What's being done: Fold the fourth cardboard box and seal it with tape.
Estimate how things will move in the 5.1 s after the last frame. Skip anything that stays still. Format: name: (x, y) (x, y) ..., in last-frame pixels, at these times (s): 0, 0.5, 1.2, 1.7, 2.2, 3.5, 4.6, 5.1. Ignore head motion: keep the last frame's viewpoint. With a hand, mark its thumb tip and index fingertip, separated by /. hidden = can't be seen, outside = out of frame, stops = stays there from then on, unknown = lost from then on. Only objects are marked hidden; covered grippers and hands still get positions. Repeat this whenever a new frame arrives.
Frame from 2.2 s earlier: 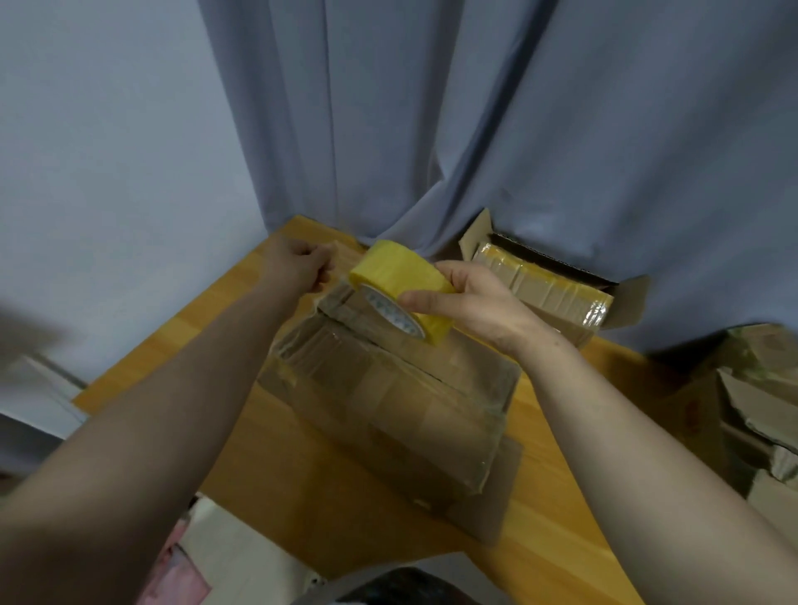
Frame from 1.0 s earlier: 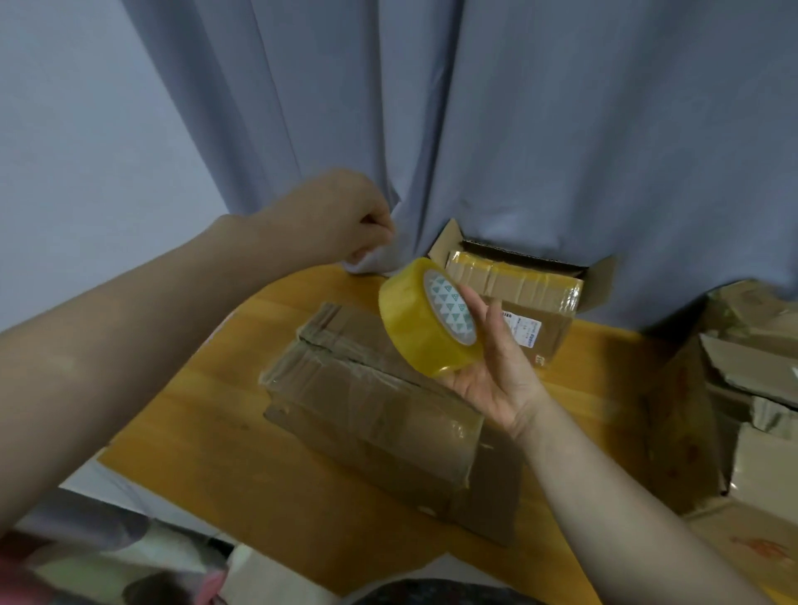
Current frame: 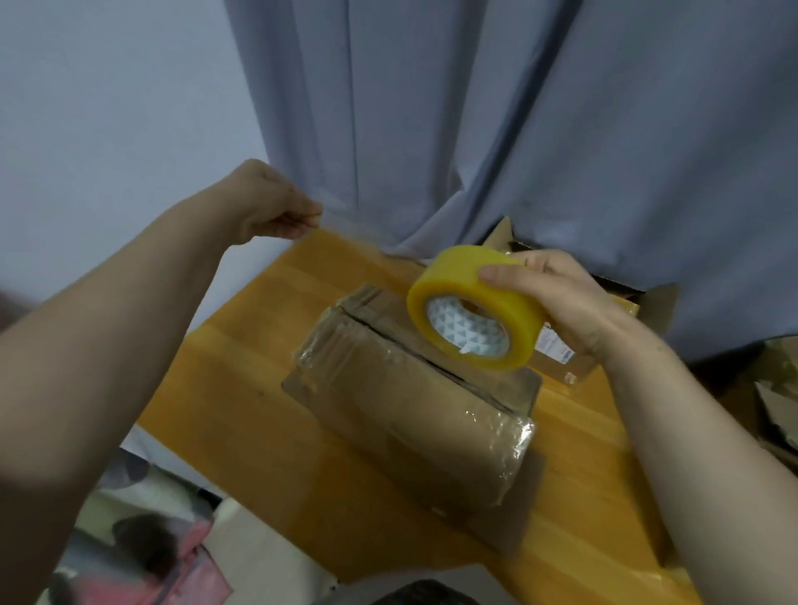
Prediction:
yellow tape roll: (474, 308) (423, 317) (405, 340) (399, 344) (405, 339) (484, 384) (547, 413) (605, 492)
long brown cardboard box: (411, 399) (411, 399) (411, 399) (409, 410) (417, 409) (428, 415) (435, 395) (440, 394)
left hand: (321, 210)/(313, 216) (282, 256)/(277, 259) (303, 308)/(297, 313) (329, 334)/(315, 317) (354, 301)/(348, 327) (384, 418)/(434, 321) (390, 404)/(460, 311) unknown
right hand: (458, 284)/(466, 294) (394, 269)/(404, 298) (365, 298)/(393, 324) (355, 304)/(386, 323) (388, 313)/(400, 348) (450, 323)/(468, 358) (501, 351)/(518, 380) (540, 411)/(583, 454)

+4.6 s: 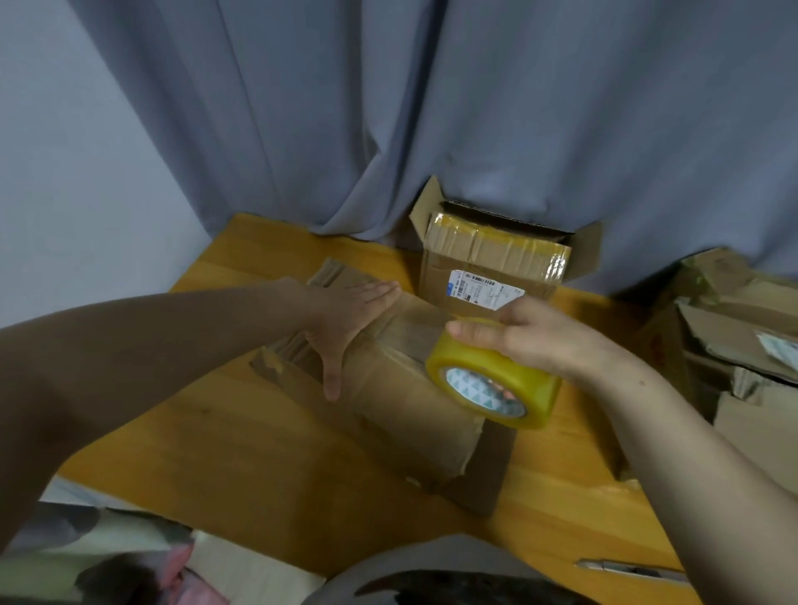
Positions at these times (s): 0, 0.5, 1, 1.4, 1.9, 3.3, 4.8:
yellow tape roll: (493, 377) (555, 437) (548, 449) (530, 457) (528, 456) (463, 457) (397, 476)
long brown cardboard box: (384, 377) (391, 376) (397, 375) (396, 374) (386, 370) (372, 360) (317, 360)
slim metal knife: (633, 570) (633, 570) (633, 570) (633, 570) (633, 570) hidden (371, 395)
right hand: (437, 324)/(462, 346) (487, 374)/(533, 405) (486, 383)/(528, 403) (483, 392)/(517, 424) (480, 393)/(511, 422) (462, 406)/(459, 413) (376, 409)/(359, 380)

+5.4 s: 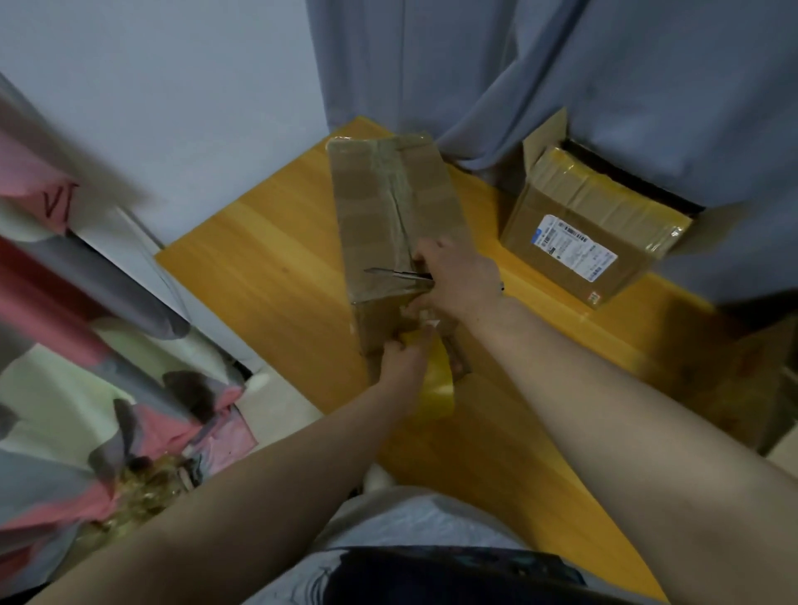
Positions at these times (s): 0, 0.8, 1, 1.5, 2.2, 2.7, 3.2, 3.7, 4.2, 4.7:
yellow tape roll: (431, 375) (426, 380) (426, 380) (423, 383) (414, 393) (419, 404) (478, 403) (502, 394) (505, 390) (511, 390)
slim metal knife: (411, 276) (453, 287) (465, 308) (488, 380) (518, 408) (540, 428) stops
left hand: (432, 317)/(410, 344) (410, 330)/(410, 332) (409, 330)/(411, 334) (409, 326)/(411, 334) (410, 333)/(408, 344) (420, 350)/(414, 351) (506, 372)/(496, 360) (541, 362)/(527, 348) (530, 334)/(524, 344) (541, 342)/(536, 341)
right hand: (406, 307)/(418, 258) (459, 287)/(445, 283) (469, 306)/(453, 298) (498, 380)/(497, 387) (414, 319)/(404, 246) (415, 307)/(402, 242) (492, 351)/(492, 352) (533, 343)/(532, 340) (545, 348)/(542, 331) (539, 346)/(546, 315)

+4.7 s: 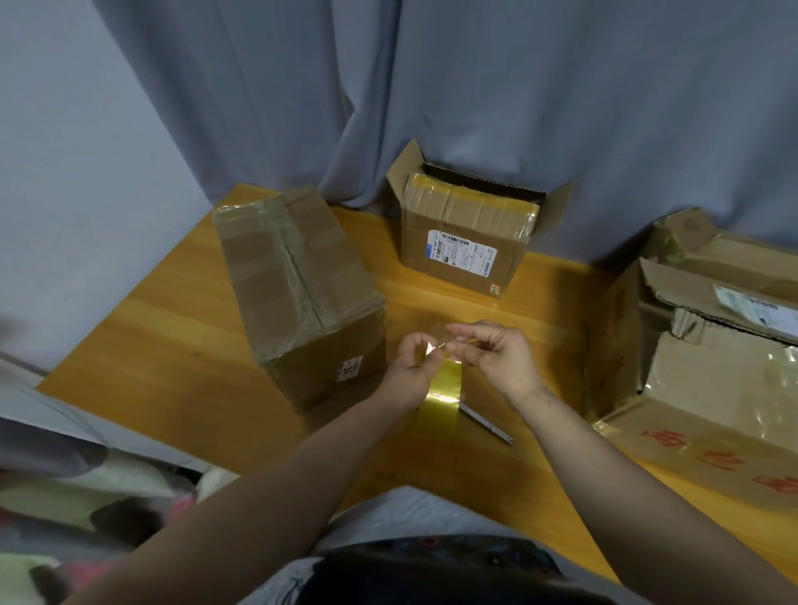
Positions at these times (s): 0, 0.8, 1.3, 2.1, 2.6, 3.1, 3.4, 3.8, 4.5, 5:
yellow tape roll: (440, 397) (451, 386) (454, 386) (464, 383) (501, 358) (543, 365) stops
long brown cardboard box: (302, 294) (302, 294) (302, 294) (302, 294) (302, 294) (302, 290) (302, 292) (305, 275) (293, 283) (297, 282)
left hand: (449, 345)/(444, 345) (451, 343)/(435, 335) (457, 348)/(439, 327) (464, 350)/(447, 329) (463, 330)/(459, 303) (322, 297)/(317, 282) (303, 269)/(289, 252) (299, 216)/(279, 200) (310, 319)/(306, 283) (319, 331)/(318, 294)
right hand: (450, 349)/(448, 320) (456, 334)/(450, 334) (447, 334)/(451, 343) (484, 323)/(475, 339) (484, 379)/(496, 359) (329, 312)/(325, 283) (325, 320)/(329, 302) (319, 304)/(330, 291) (327, 304)/(318, 283) (330, 306)/(325, 285)

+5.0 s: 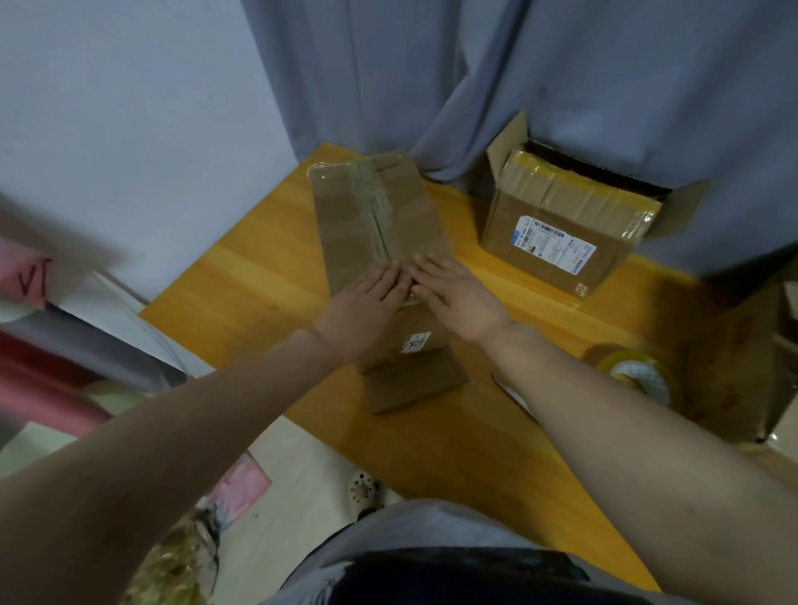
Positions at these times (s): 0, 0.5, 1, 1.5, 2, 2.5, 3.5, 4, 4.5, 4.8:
yellow tape roll: (636, 378) (636, 378) (636, 378) (636, 378) (636, 378) (636, 378) (587, 335) (539, 275) (534, 269) (550, 279)
long brown cardboard box: (384, 256) (349, 276) (333, 263) (334, 272) (315, 246) (317, 304) (392, 322) stops
left hand: (398, 309)/(401, 270) (322, 207)/(316, 191) (317, 214)/(284, 231) (285, 241)/(254, 272) (263, 230)/(236, 267) (384, 303)/(357, 221) (510, 277)/(511, 238) (512, 254)/(521, 235) (496, 215)/(499, 230) (476, 183)/(475, 206)
right hand: (415, 285)/(410, 262) (390, 283)/(414, 242) (415, 262)/(473, 233) (427, 245)/(441, 275) (432, 207)/(432, 238) (491, 260)/(477, 268) (590, 338)/(588, 333) (535, 322)/(538, 292) (532, 313)/(538, 283) (578, 294)/(565, 280)

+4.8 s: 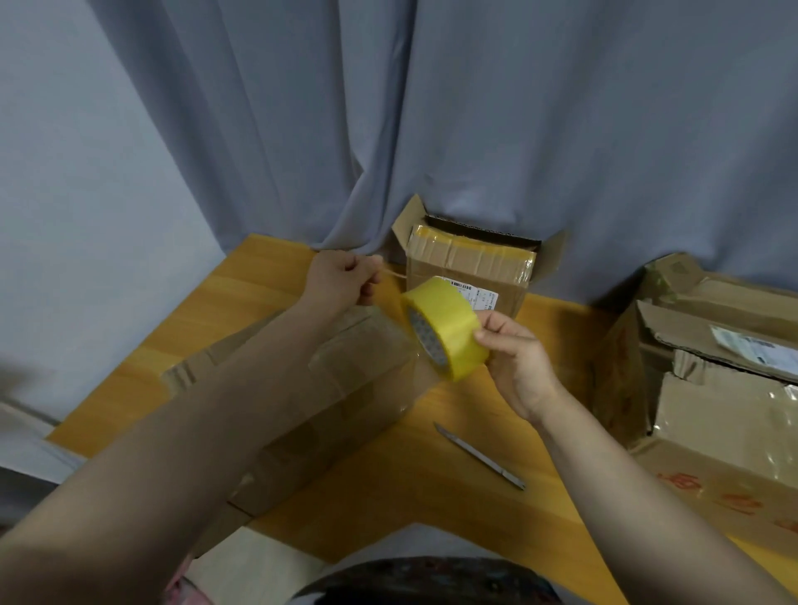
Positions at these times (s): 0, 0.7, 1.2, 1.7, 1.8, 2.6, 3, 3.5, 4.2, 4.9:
yellow tape roll: (445, 328) (466, 337) (461, 338) (456, 322) (453, 322) (455, 347) (467, 328) (460, 333) (448, 323) (393, 286)
long brown cardboard box: (305, 399) (305, 399) (294, 378) (296, 388) stops
left hand: (377, 258)/(380, 276) (375, 309)/(368, 315) (404, 364)/(388, 363) (473, 332)/(454, 311) (468, 319)/(431, 284) (445, 287)/(464, 278) (456, 289)/(452, 284) (431, 248)/(425, 258) (353, 230)/(344, 250) (344, 263)/(338, 275)
right hand: (472, 336)/(461, 327) (498, 336)/(488, 329) (491, 331)/(485, 329) (455, 346)/(455, 310) (455, 339)/(457, 308) (473, 315)/(463, 307) (467, 311)/(462, 283) (471, 281)/(455, 318) (443, 277)/(431, 318) (382, 263)/(390, 291)

